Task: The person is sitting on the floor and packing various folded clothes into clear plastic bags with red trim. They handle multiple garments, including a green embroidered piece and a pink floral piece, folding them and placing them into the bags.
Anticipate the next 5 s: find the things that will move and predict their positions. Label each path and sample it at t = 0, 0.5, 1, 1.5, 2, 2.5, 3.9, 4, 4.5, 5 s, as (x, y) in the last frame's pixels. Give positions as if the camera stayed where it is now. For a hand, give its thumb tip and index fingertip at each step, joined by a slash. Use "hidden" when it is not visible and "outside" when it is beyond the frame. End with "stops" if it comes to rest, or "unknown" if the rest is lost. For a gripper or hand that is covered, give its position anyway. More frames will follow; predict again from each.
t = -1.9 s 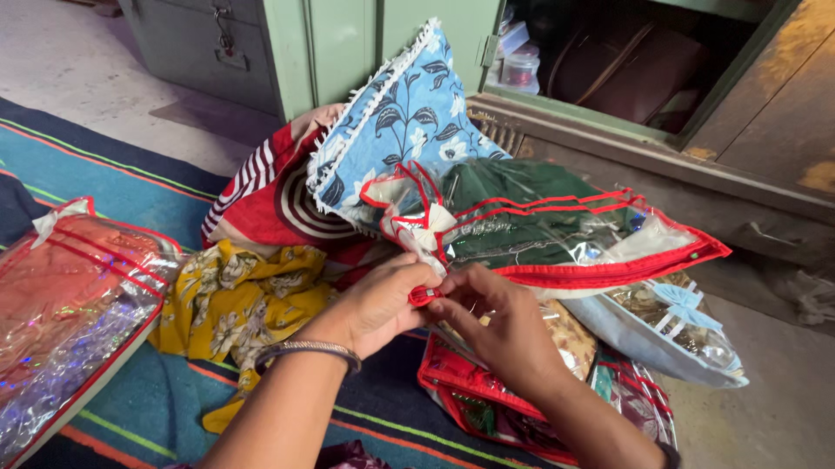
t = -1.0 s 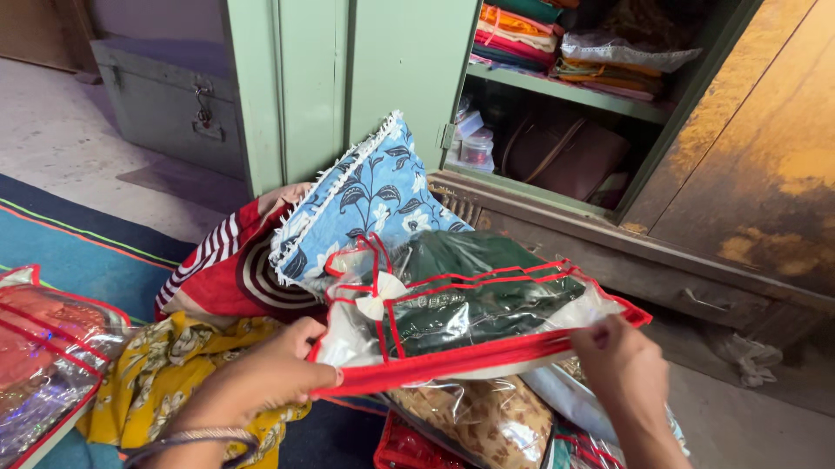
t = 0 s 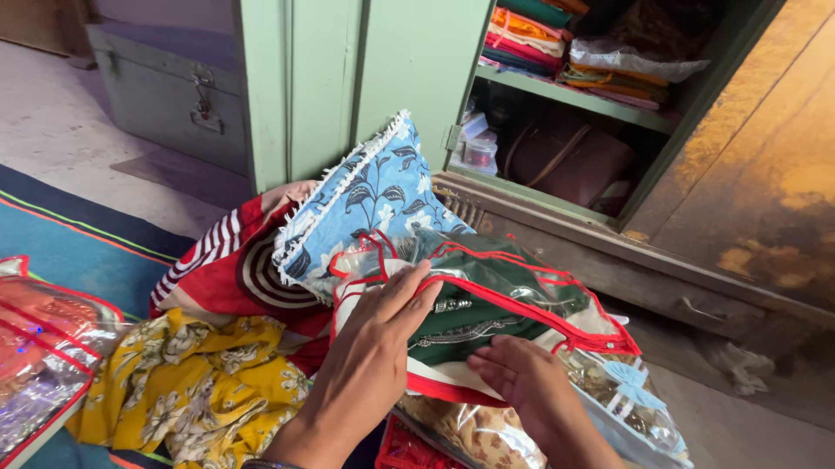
clear red-trimmed bag with white bow: (476, 306) (478, 301) (459, 296) (460, 326) (472, 335) (480, 349) (429, 334) stops
green embroidered garment: (483, 302) (485, 310) (453, 281) (504, 335) (507, 343) (554, 392) (499, 325) (496, 322) (487, 324) (499, 340)
left hand: (399, 333)/(434, 279) (399, 325)/(437, 275) (407, 332)/(442, 288) (449, 357)/(451, 305) (350, 323)/(290, 302) (325, 298)/(323, 291) (392, 314)/(379, 286) (405, 326)/(386, 300) (417, 345)/(418, 306) (406, 360)/(403, 320)
right hand: (504, 341)/(492, 340) (506, 267)/(517, 261) (486, 241)/(484, 253) (581, 338)/(565, 326) (587, 350)/(569, 345) (633, 380)/(608, 377) (478, 416)/(445, 371) (471, 418)/(442, 362) (506, 343)/(518, 300) (560, 356)/(607, 344)

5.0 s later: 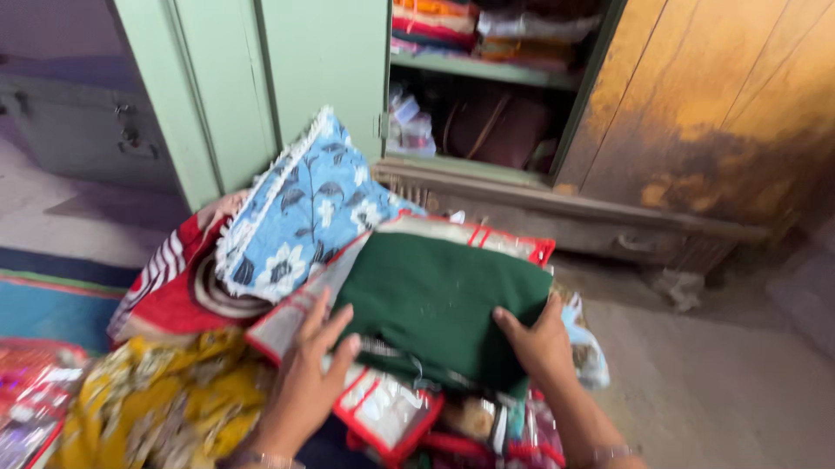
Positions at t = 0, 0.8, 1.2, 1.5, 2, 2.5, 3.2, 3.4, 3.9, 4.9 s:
green embroidered garment: (441, 310) (426, 303) (447, 284) (585, 201) (473, 163) (363, 326) (374, 336) (374, 337) (373, 341) (370, 343)
left hand: (356, 342)/(349, 308) (475, 288)/(429, 277) (435, 209)/(430, 201) (593, 27)/(581, 39) (364, 12)/(387, 34) (185, 311)/(209, 313) (235, 309)/(241, 296) (234, 309)/(241, 294) (237, 314)/(241, 297) (239, 305)/(244, 287)
right hand: (499, 315)/(541, 298) (453, 339)/(445, 284) (533, 281)/(500, 270) (638, 277)/(633, 244) (581, 289)/(601, 256) (471, 363)/(467, 327) (482, 305)/(538, 274) (492, 309)/(508, 311) (482, 328)/(506, 300) (486, 323)/(472, 328)

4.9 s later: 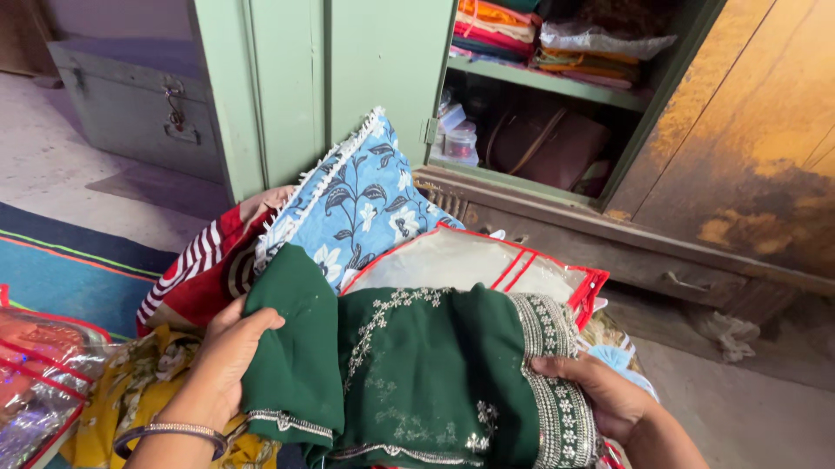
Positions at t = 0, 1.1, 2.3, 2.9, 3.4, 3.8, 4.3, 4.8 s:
green embroidered garment: (411, 371) (447, 337) (402, 346) (404, 353) (435, 348) (423, 346) (428, 337) (373, 338)
left hand: (279, 317)/(284, 297) (321, 305)/(336, 282) (380, 331)/(386, 319) (356, 333)/(384, 338) (347, 320)/(389, 326) (425, 359)/(366, 331) (374, 335)/(368, 323) (113, 113)/(140, 134)
right hand: (539, 363)/(520, 365) (556, 299)/(558, 270) (495, 334)/(481, 321) (434, 419)/(451, 309) (563, 319)/(547, 322) (493, 357)/(553, 311) (501, 337)/(506, 324) (590, 272)/(578, 266)

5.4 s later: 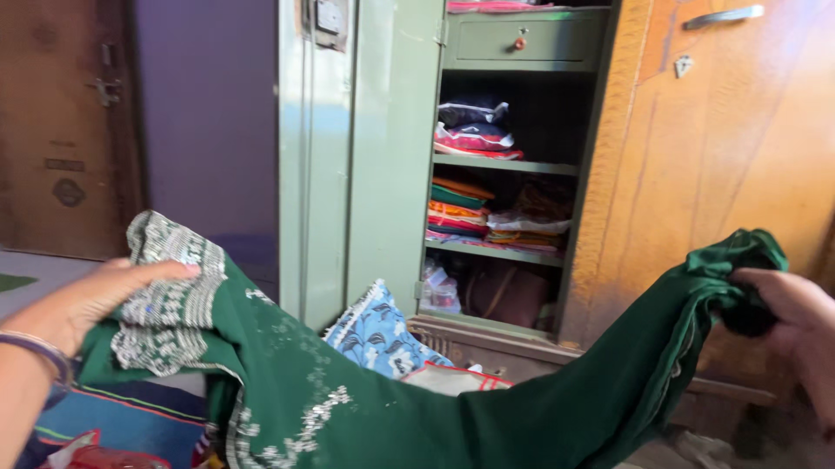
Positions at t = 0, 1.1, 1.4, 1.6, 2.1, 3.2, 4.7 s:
green embroidered garment: (431, 419) (390, 445) (405, 456) (404, 452) (398, 453) outside (460, 419)
left hand: (189, 272)/(192, 282) (308, 428)/(311, 419) (309, 432)/(318, 415) (304, 423)/(320, 417) (284, 398)/(315, 414) (320, 445)/(309, 433) (453, 354)/(445, 342)
right hand: (733, 272)/(726, 279) (426, 357)/(422, 346) (339, 416)/(337, 389) (314, 417)/(315, 400) (312, 460)/(315, 429) (505, 458)/(540, 427) (487, 353)/(476, 352)

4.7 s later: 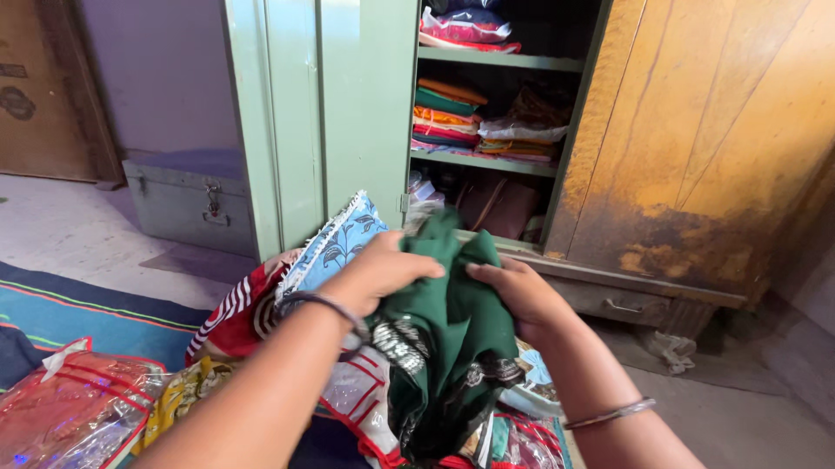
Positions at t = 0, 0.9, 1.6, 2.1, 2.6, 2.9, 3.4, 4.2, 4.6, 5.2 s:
clear red-trimmed bag with white bow: (365, 397) (365, 397) (365, 397) (365, 397) (365, 397) (365, 397) (365, 397) (390, 317) (388, 312) (378, 283)
green embroidered garment: (444, 332) (436, 343) (425, 346) (433, 342) (441, 348) (483, 324) (492, 320) (510, 303) (528, 285) (479, 359)
left hand: (436, 268)/(428, 257) (391, 276)/(398, 283) (376, 326)/(385, 341) (419, 328)/(408, 313) (416, 325)/(427, 330) (431, 372)/(429, 357) (437, 414)/(450, 386) (421, 371)/(426, 345) (419, 361)/(426, 343) (395, 336)/(413, 295)
right hand: (473, 266)/(461, 266) (487, 333)/(476, 333) (471, 333)/(468, 337) (455, 338)/(459, 334) (444, 347)/(443, 351) (501, 320)/(491, 326) (511, 316)/(500, 319) (525, 302)/(519, 302) (548, 296)/(540, 287) (487, 355)/(480, 326)

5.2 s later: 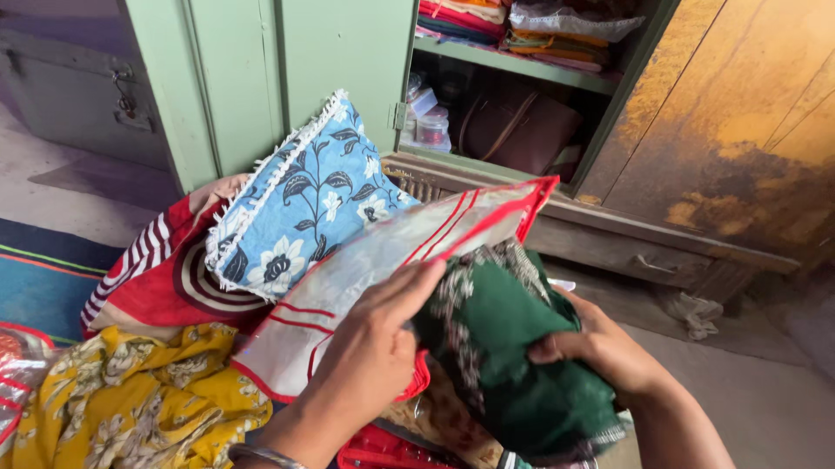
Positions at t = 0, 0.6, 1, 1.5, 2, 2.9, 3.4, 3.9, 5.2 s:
clear red-trimmed bag with white bow: (391, 280) (396, 281) (485, 272) (511, 281) (480, 279) (436, 273) (441, 279) (435, 280) (441, 289)
green embroidered garment: (522, 352) (494, 316) (518, 318) (539, 303) (496, 311) (466, 307) (463, 316) (458, 309) (464, 301)
left hand: (398, 324)/(434, 256) (486, 374)/(557, 346) (399, 356)/(422, 262) (416, 378)/(464, 290) (376, 288)/(362, 281) (383, 328)/(384, 332) (370, 331)/(362, 293) (366, 345)/(368, 305) (364, 338)/(366, 308)
right hand: (542, 353)/(521, 297) (523, 300)/(507, 302) (575, 299)/(557, 304) (590, 302)/(566, 298) (515, 302)/(523, 316) (491, 301)/(496, 286) (486, 322)/(504, 254) (533, 272)/(514, 272) (541, 252)/(523, 252)

